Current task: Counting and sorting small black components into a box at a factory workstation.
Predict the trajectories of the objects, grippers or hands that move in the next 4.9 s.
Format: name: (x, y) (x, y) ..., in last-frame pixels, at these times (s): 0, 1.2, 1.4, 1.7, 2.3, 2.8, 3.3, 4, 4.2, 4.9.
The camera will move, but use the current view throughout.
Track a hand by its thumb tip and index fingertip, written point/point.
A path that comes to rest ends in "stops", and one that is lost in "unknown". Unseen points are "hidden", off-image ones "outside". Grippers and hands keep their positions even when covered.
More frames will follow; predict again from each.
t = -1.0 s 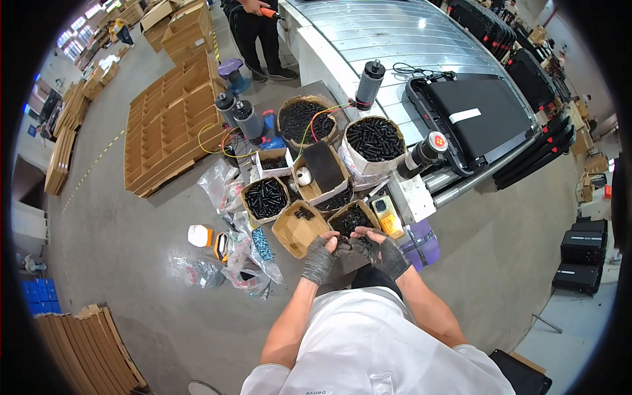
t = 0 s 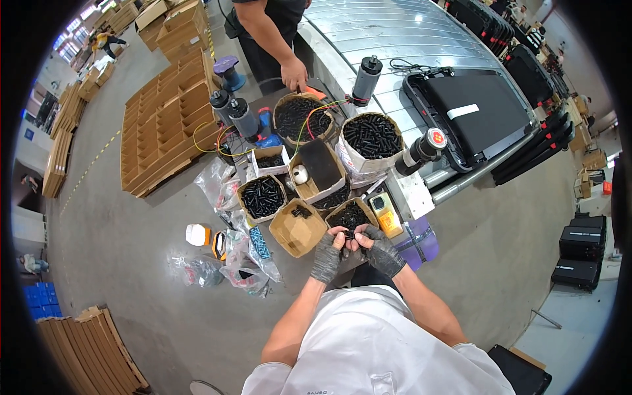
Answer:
small black bolt: (349, 235) (343, 236) (344, 234) (344, 234) (340, 232) (329, 245) (296, 222) hidden hidden hidden
left hand: (342, 233)/(346, 230) (334, 233)/(341, 232) (336, 232)/(342, 231) (336, 232)/(343, 231) (335, 237)/(333, 223) (332, 251)/(331, 240) (301, 225)/(295, 222) (265, 218)/(260, 213) (262, 204)/(254, 195) (259, 200)/(259, 191)
right hand: (359, 233)/(355, 232) (357, 235)/(352, 236) (354, 234)/(349, 232) (352, 234)/(350, 232) (351, 232)/(350, 226) (335, 244)/(333, 238) (358, 238)/(353, 233) (369, 243)/(366, 238) (373, 244)/(369, 240) (375, 246)/(370, 242)

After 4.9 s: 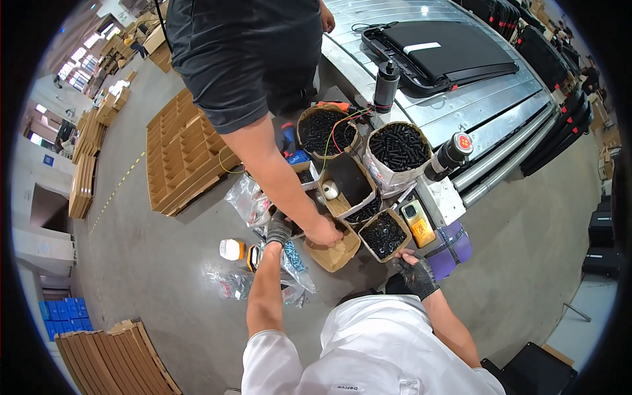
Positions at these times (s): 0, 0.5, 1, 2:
small black bolt: hidden (313, 263) (347, 266) (348, 262)
left hand: (284, 219)/(283, 209) (309, 262)/(309, 255) (344, 270)/(344, 261) (346, 265)/(346, 259)
right hand: (404, 256)/(399, 251) (376, 261)/(370, 261) (373, 269)/(367, 267) (392, 266)/(377, 259)

